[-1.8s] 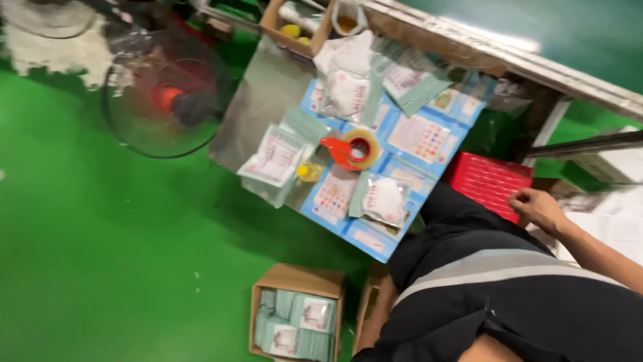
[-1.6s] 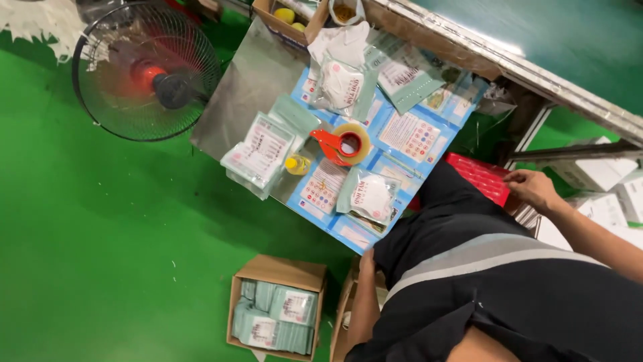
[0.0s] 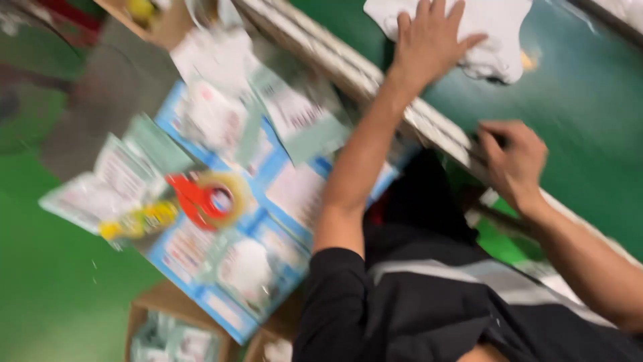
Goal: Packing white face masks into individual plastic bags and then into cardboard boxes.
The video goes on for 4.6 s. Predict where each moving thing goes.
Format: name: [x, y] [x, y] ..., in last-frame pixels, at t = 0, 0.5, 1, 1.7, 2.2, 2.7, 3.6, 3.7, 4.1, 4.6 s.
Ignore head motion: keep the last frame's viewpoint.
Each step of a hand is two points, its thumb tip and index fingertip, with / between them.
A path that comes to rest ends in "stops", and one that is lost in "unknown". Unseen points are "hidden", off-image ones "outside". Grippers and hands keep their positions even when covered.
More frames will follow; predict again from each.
stack of white face masks: [472, 30] [487, 48] [462, 52] [478, 60] [486, 64] [480, 66] [539, 85] [548, 84] [548, 84] [551, 89]
left hand: [484, 25]/outside [439, 37]/[416, 14] [445, 91]/[446, 23] [466, 68]/[463, 35] [468, 90]/[463, 36] [453, 80]/[447, 36] [517, 93]/[530, 60] [517, 92]/[534, 61] [500, 100]/[556, 82] [537, 124]/[536, 94]
right hand: [488, 129]/[488, 126] [600, 104]/[600, 99] [472, 20]/[485, 7] unknown

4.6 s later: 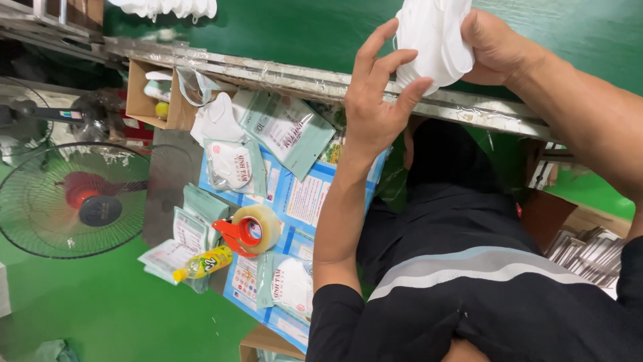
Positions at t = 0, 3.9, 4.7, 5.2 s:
stack of white face masks: [434, 42] [343, 141] [332, 205] [332, 200]
left hand: [428, 79]/[412, 53] [297, 170]/[278, 161] [334, 207]/[287, 213] [350, 202]/[310, 196]
right hand: [474, 20]/[407, 18] [351, 149]/[341, 134] [345, 206]/[314, 185] [344, 208]/[306, 184]

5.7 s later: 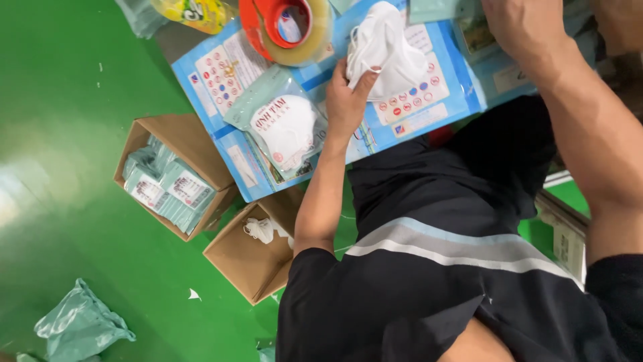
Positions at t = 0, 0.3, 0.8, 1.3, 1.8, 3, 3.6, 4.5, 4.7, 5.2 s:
stack of white face masks: [384, 52] [392, 48] [451, 52] [451, 105] [482, 117] [507, 149] [490, 150] [478, 140] [469, 143] [455, 149]
green and clear plastic mask bag: hidden hidden outside outside [532, 37] [504, 136] [491, 144] [478, 130] [471, 133] [458, 141]
left hand: [376, 72]/[360, 56] [367, 71]/[369, 57] [447, 60]/[451, 40] [456, 79]/[450, 53] [468, 95]/[452, 66] [497, 135]/[500, 102] [473, 134]/[475, 123] [432, 122]/[429, 109] [431, 121]/[425, 111] [436, 128]/[432, 118]
right hand: outside/[502, 2] outside [510, 28]/[521, 25] [532, 104]/[545, 100] [512, 81]/[505, 45] [517, 118]/[532, 110] [499, 127]/[506, 124] [533, 91]/[538, 93] [516, 98]/[524, 91] [480, 122]/[487, 116]

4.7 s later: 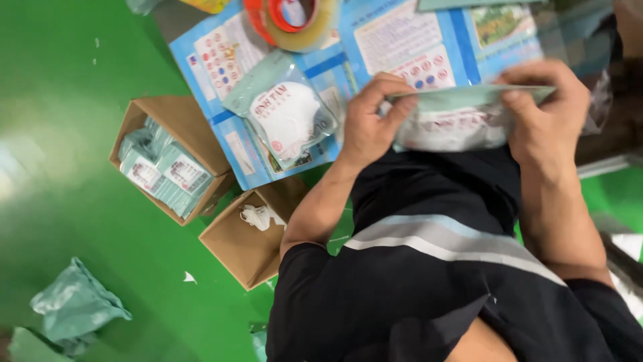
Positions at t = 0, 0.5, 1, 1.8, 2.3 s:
stack of white face masks: [454, 131] [440, 137] [413, 145] [298, 114] [362, 171]
green and clear plastic mask bag: [457, 121] [444, 129] [413, 137] [289, 109] [363, 164]
left hand: [417, 106]/[411, 95] [422, 114]/[418, 103] [398, 130]/[394, 117] [267, 116]/[236, 96] [370, 195]/[336, 162]
right hand: [506, 85]/[514, 79] [467, 109]/[475, 103] [410, 121]/[416, 119] [329, 146]/[338, 97] [476, 185]/[478, 155]

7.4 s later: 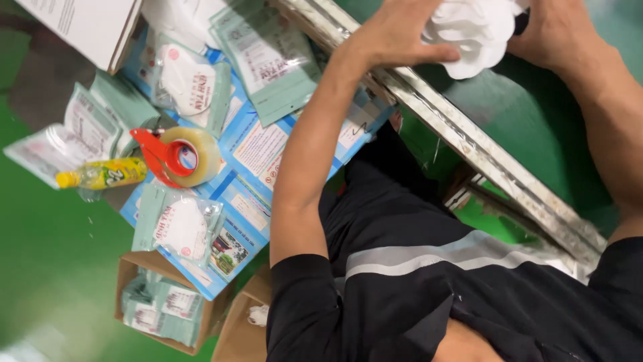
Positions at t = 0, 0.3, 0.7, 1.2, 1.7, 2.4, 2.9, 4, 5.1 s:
stack of white face masks: hidden [476, 24] [463, 48] [521, 88] [524, 75] [533, 81] [531, 73] [495, 153] [363, 154]

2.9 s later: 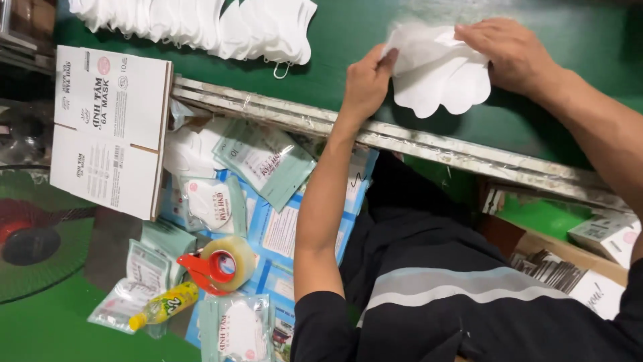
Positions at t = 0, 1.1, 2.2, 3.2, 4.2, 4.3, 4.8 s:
stack of white face masks: [440, 68] [427, 137] [339, 182] [339, 191] [326, 197] [325, 187] [325, 182]
left hand: [393, 55]/[394, 43] [390, 161]/[383, 136] [307, 200]/[297, 193] [334, 235]/[301, 214] [311, 218]/[309, 206] [306, 221]/[304, 208] [306, 222]/[305, 211]
right hand: [466, 63]/[461, 36] [436, 129]/[429, 113] [354, 194]/[343, 177] [363, 188]/[352, 173] [352, 204]/[340, 171] [351, 192]/[342, 168] [349, 166]/[339, 165]

